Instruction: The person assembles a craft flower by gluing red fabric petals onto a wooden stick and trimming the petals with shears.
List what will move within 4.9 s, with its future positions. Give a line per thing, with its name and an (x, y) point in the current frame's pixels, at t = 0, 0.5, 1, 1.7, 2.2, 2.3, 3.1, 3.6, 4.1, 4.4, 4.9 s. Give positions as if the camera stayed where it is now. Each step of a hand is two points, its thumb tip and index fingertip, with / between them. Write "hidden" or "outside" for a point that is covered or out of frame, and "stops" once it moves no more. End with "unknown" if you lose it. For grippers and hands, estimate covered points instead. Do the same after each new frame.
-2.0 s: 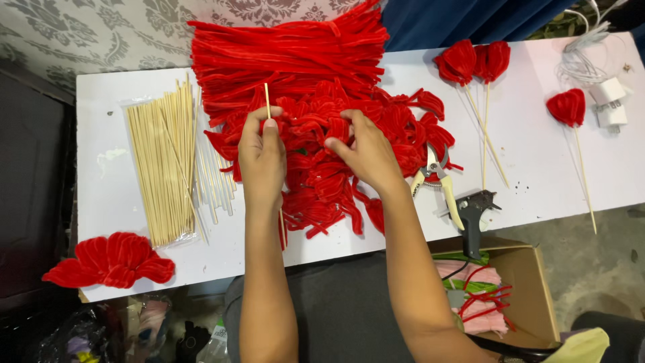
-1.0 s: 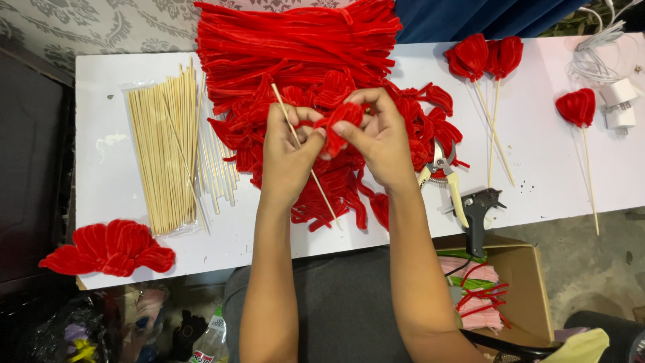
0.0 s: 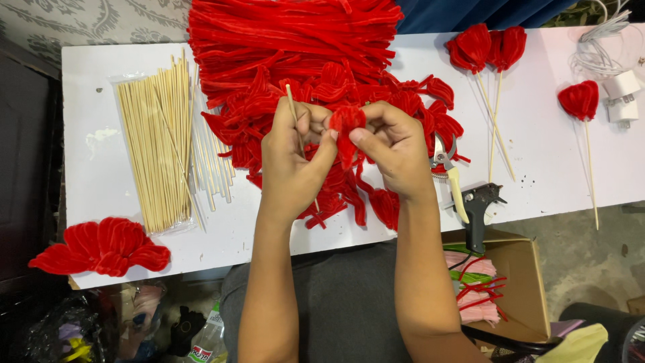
wooden stick: (305, 156) (309, 154) (312, 149) (314, 152) (304, 153) (301, 149) (298, 150) (302, 150) (302, 148) (281, 142) (262, 148)
red fabric petal: (347, 129) (347, 129) (346, 127) (353, 129) (341, 142) (337, 134) (336, 111) (335, 114) (344, 127) (360, 104) (379, 79)
left hand: (331, 129)/(307, 131) (335, 129)/(314, 133) (332, 129)/(311, 131) (344, 130)/(315, 129) (332, 131)/(308, 135) (324, 121)/(304, 128) (323, 120)/(302, 124) (323, 121)/(307, 123) (326, 120)/(302, 129) (293, 104)/(279, 120) (251, 104)/(265, 113)
right hand: (348, 131)/(347, 118) (348, 130)/(350, 127) (354, 125)/(353, 122) (359, 126)/(361, 124) (343, 139)/(341, 133) (341, 134)/(338, 123) (341, 122)/(347, 127) (335, 125)/(338, 144) (342, 149)/(352, 163) (367, 115)/(373, 129) (323, 158)/(317, 144)

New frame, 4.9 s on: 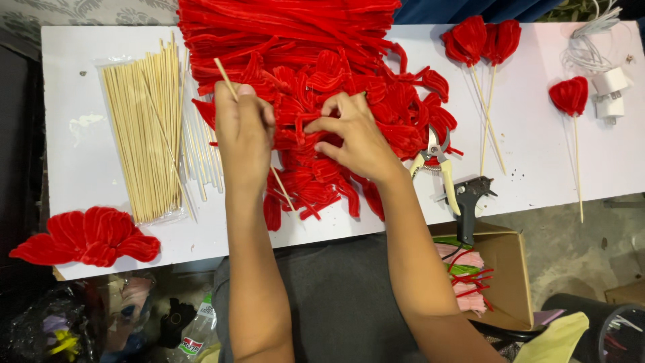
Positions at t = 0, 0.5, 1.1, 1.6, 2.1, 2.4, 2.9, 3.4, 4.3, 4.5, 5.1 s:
wooden stick: (255, 135) (267, 143) (304, 152) (298, 152) (299, 157) (299, 162) (293, 154) (280, 146) (276, 147) (287, 145) (291, 145)
red fabric petal: (374, 67) (396, 41) stops
red fabric petal: hidden (319, 117) (344, 124) (342, 112) (345, 124) (352, 128) (341, 113) (323, 115) (327, 111) (328, 112) (310, 101)
left hand: (244, 89)/(258, 99) (302, 121)/(299, 124) (351, 122)/(344, 142) (344, 118)/(342, 121) (340, 133)/(330, 142) (344, 137)/(335, 144) (333, 118)/(331, 130) (307, 104)/(311, 108) (285, 102)/(310, 77) (320, 117)/(328, 110) (333, 118)/(324, 115)
right hand: (317, 148)/(311, 133) (328, 109)/(335, 95) (362, 117)/(349, 127) (355, 111)/(352, 112) (348, 124)/(346, 128) (355, 126)/(352, 133) (341, 135)/(335, 118) (335, 121)/(318, 112) (369, 112)/(360, 111) (363, 106)/(349, 119) (344, 117)/(335, 117)

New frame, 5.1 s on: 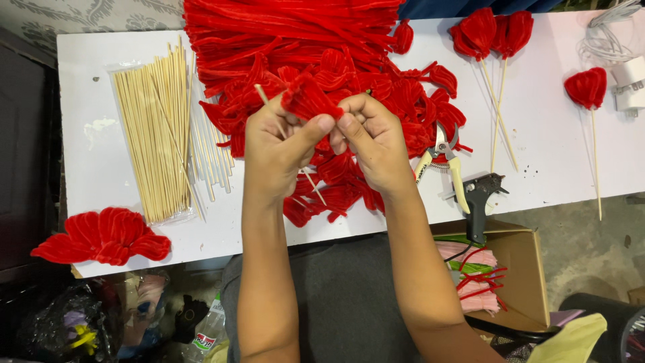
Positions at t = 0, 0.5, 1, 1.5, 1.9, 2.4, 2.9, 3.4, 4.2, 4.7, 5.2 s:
wooden stick: (291, 145) (301, 145) (296, 140) (275, 153) (270, 146) (288, 144) (245, 145) (255, 144) (274, 145) (264, 138) (269, 143)
red fabric petal: (309, 100) (314, 91) (309, 82) (243, 81) (241, 77) (305, 88) (219, 76) (251, 92) (265, 91) (246, 85) (243, 76)
cream-handled shears: (444, 157) (444, 157) (444, 157) (439, 156) (471, 138) (357, 93) (348, 128) (322, 157) (326, 155) (349, 139) (443, 111)
left hand: (333, 117)/(323, 114) (339, 119)/(336, 124) (326, 106)/(332, 108) (269, 107)/(275, 87) (263, 104)/(268, 88) (331, 130)/(330, 106) (257, 97)/(247, 85) (290, 116)/(279, 97) (296, 112)/(291, 100) (280, 107)/(278, 96) (270, 101)/(262, 93)
right hand: (344, 116)/(336, 115) (340, 119)/(331, 111) (347, 124)/(360, 93) (400, 181)/(440, 173) (418, 158)/(466, 167) (409, 131)/(366, 74) (333, 155)/(322, 107) (306, 186)/(291, 157) (303, 173)/(291, 180) (329, 160)/(309, 131) (427, 112)/(470, 105)

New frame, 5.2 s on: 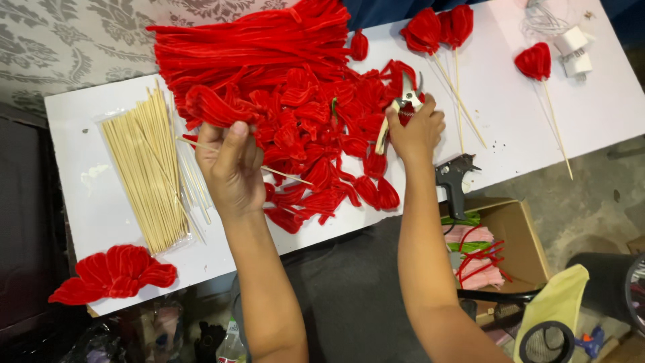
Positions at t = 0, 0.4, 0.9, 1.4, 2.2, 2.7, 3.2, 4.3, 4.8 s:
wooden stick: (247, 161) (238, 168) (239, 161) (237, 163) (238, 157) (243, 159) (226, 154) (282, 165) (325, 120)
red fabric petal: (215, 108) (207, 109) (214, 107) (194, 137) (242, 125) (248, 126) (228, 124) (184, 130) (184, 125)
black glue gun: (453, 176) (451, 172) (455, 181) (499, 175) (339, 158) (335, 160) (353, 165) (432, 160) (432, 160)
left hand: (241, 126)/(234, 120) (222, 131)/(221, 122) (235, 131)/(232, 121) (218, 123)/(219, 148) (250, 125)/(264, 130) (251, 129)/(267, 134) (236, 123)/(256, 124) (164, 138)/(167, 76) (189, 126)/(200, 121)
right hand: (390, 110)/(428, 98) (437, 183)/(467, 164) (437, 196)/(478, 192) (476, 192)/(519, 179) (326, 164)/(339, 194) (324, 167)/(336, 196) (334, 187)/(355, 139) (288, 180)/(284, 178) (329, 123)/(311, 116)

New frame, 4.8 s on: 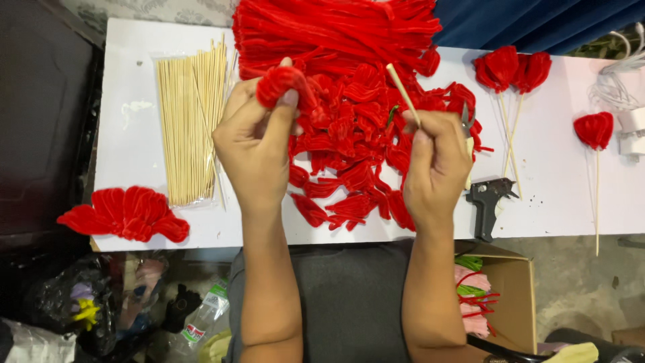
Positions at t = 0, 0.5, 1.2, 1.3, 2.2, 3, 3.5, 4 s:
wooden stick: (421, 125) (402, 130) (406, 130) stops
red fabric petal: (285, 88) (294, 86) (304, 86) (304, 87) (304, 96) (301, 101) (306, 102) (308, 103)
left hand: (291, 90)/(301, 89) (290, 92)/(300, 77) (303, 99)/(321, 102) (305, 99)/(320, 96) (306, 104)/(320, 96) (298, 108)/(284, 59) (299, 115)/(319, 91) (312, 92)/(323, 94)
right hand: (425, 130)/(407, 117) (405, 131)/(396, 122) (404, 130)/(398, 120) (403, 130)/(398, 121) (402, 133)/(395, 123) stops

